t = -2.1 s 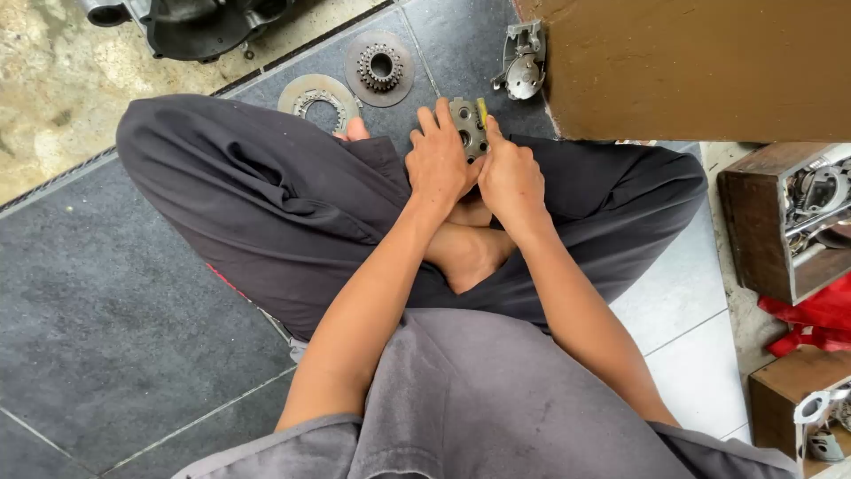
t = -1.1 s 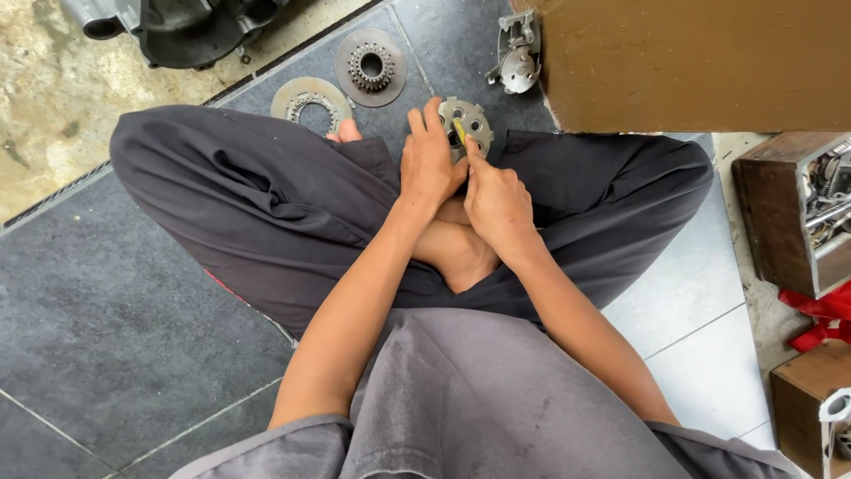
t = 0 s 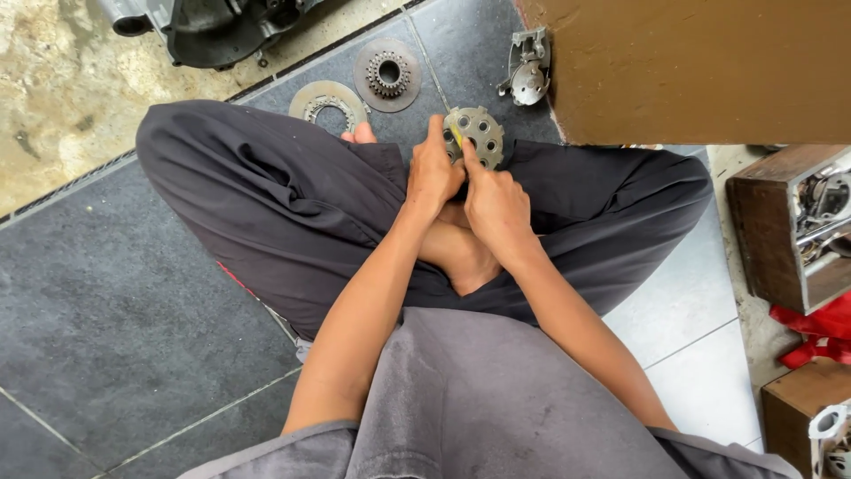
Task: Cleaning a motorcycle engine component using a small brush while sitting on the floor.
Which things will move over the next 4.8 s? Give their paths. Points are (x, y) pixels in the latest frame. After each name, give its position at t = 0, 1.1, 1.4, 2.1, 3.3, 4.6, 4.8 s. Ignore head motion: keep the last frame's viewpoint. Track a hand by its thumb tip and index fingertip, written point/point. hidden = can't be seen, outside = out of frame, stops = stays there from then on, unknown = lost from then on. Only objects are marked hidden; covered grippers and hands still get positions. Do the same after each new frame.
small yellow brush: (460, 138) (457, 110) (458, 134) (459, 125) (476, 126) stops
left hand: (463, 161)/(447, 123) (462, 160)/(446, 121) (460, 160)/(442, 120) (461, 158)/(443, 122) (474, 164)/(449, 131) stops
right hand: (476, 179)/(467, 143) (471, 151)/(466, 112) (475, 175)/(466, 137) (474, 165)/(466, 130) (492, 156)/(483, 125) (492, 168)/(481, 135) (496, 165)/(480, 136)

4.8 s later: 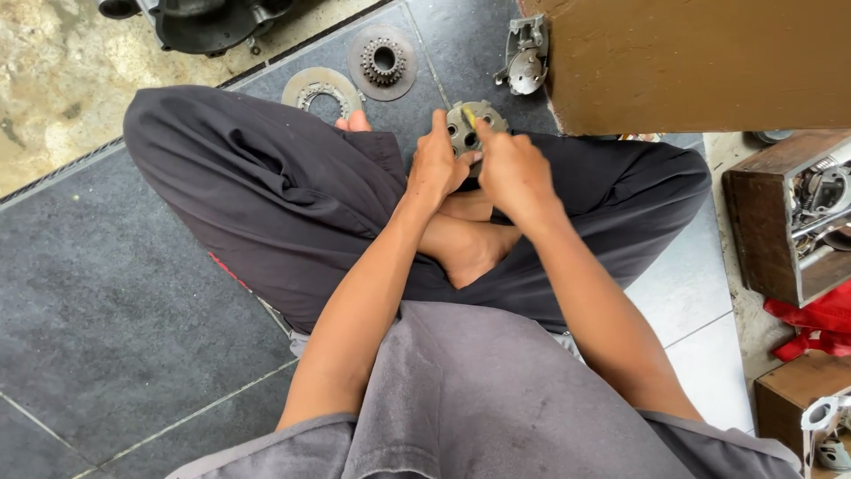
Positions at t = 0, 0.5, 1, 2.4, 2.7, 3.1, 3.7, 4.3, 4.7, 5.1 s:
perforated metal clutch disc with shaft: (475, 132) (475, 141) (475, 140) (475, 133) (492, 126) (494, 133) (438, 129) (443, 135) (439, 130) (437, 128)
small yellow brush: (472, 121) (490, 140) (497, 145) (504, 184) (546, 167) (539, 151) (479, 186) (463, 177) (455, 177) (450, 172)
left hand: (477, 156)/(448, 127) (477, 158)/(446, 125) (480, 156)/(447, 132) (457, 130)/(457, 140) (466, 124)/(476, 130) (472, 124)/(481, 136) (403, 94)/(474, 80) (416, 99)/(479, 83) (412, 97)/(466, 74) (409, 99)/(456, 74)
right hand: (493, 155)/(477, 127) (507, 154)/(490, 135) (508, 169)/(499, 137) (508, 186)/(498, 166) (531, 161)/(541, 145) (518, 157)/(525, 155) (484, 208)/(486, 173) (473, 201)/(465, 174) (465, 203)/(458, 176) (459, 199)/(452, 170)

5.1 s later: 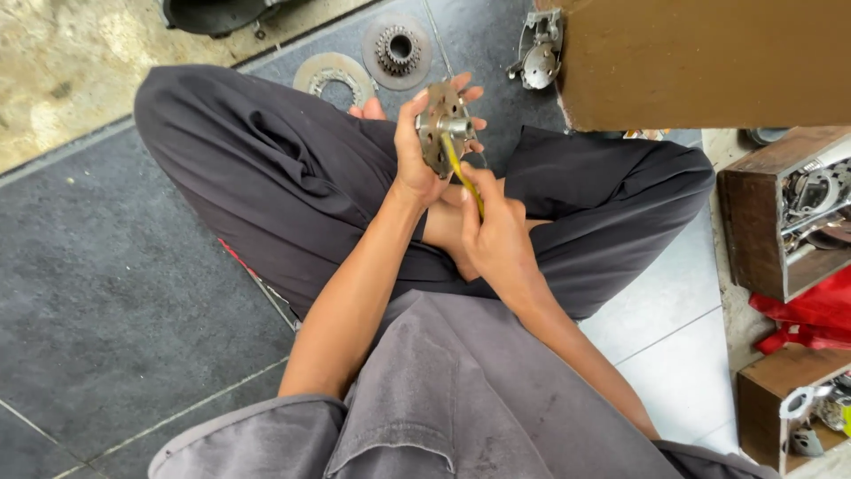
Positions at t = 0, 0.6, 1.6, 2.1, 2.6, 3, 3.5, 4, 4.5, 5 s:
small yellow brush: (460, 172) (461, 165) (459, 180) (461, 173) (459, 175) (459, 179) (456, 178) (460, 184) (462, 191) (466, 176)
left hand: (418, 96)/(465, 74) (424, 93)/(465, 77) (418, 92)/(467, 79) (426, 94)/(471, 86) (418, 90)/(467, 79) (416, 93)/(467, 81) (422, 100)/(474, 95) (424, 101)/(474, 96) (431, 95)/(474, 97) (432, 100)/(480, 101)

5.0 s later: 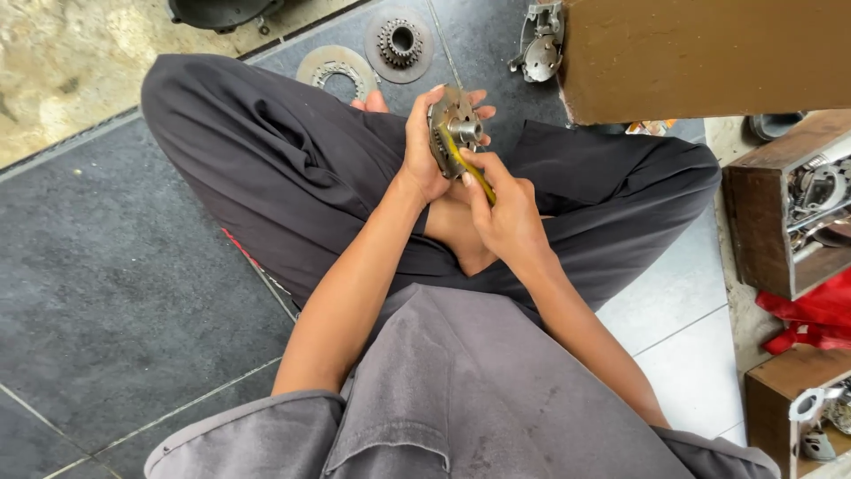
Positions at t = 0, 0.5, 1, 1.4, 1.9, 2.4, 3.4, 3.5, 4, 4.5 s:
small yellow brush: (467, 166) (469, 180) (465, 174) (465, 169) (466, 169) (467, 186) (462, 178) (462, 188) (468, 168) (469, 153)
right hand: (471, 184)/(465, 157) (473, 200)/(467, 174) (470, 193)/(464, 166) (468, 186)/(464, 161) (468, 187)/(464, 158) (473, 205)/(468, 179) (465, 192)/(457, 171) (466, 198)/(455, 179) (470, 182)/(465, 156) (472, 175)/(470, 147)

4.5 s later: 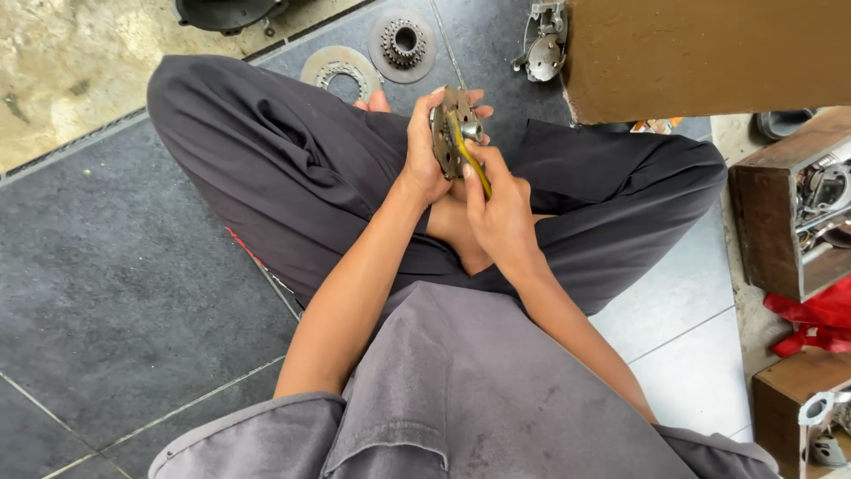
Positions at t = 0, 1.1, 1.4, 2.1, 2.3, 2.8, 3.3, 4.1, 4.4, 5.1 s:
perforated metal clutch disc with shaft: (453, 130) (451, 125) (447, 123) (453, 128) (451, 124) (467, 121) (467, 119) (451, 117) stops
small yellow brush: (467, 154) (463, 136) (461, 140) (466, 145) (462, 154) (480, 144) (474, 138) (488, 138) (471, 157) (471, 164)
left hand: (433, 93)/(479, 93) (434, 95)/(465, 80) (432, 94)/(462, 81) (441, 98)/(466, 82) (436, 95)/(465, 78) (461, 102)/(472, 77) (458, 97)/(470, 77) (421, 82)/(480, 67) (418, 82)/(467, 64) (425, 81)/(468, 61)
right hand: (470, 176)/(468, 148) (469, 164)/(463, 132) (468, 166)/(462, 138) (475, 169)/(467, 145) (472, 181)/(465, 155) (487, 165)/(478, 145) (479, 167)/(473, 141) (495, 161)/(488, 133) (481, 185)/(471, 155) (480, 188)/(471, 156)

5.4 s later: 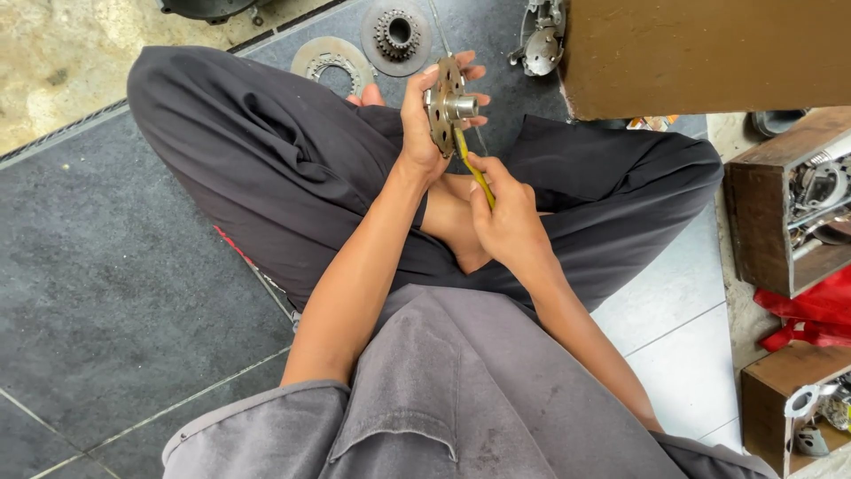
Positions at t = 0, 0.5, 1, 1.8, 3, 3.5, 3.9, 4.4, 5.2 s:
small yellow brush: (472, 166) (475, 167) (473, 166) (476, 155) (478, 155) (478, 158) (472, 161) (474, 159) (472, 142)
left hand: (426, 72)/(470, 52) (422, 70)/(469, 49) (421, 69)/(467, 48) (405, 64)/(467, 49) (407, 67)/(472, 60) (413, 69)/(473, 64) (417, 70)/(476, 70) (404, 68)/(471, 64) (415, 66)/(474, 65)
right hand: (478, 194)/(471, 159) (478, 187)/(471, 159) (475, 189)/(468, 159) (490, 168)/(485, 163) (483, 143)/(504, 167) (483, 147)/(502, 169) (473, 149)/(500, 175) (479, 146)/(503, 171) (482, 130)/(499, 158)

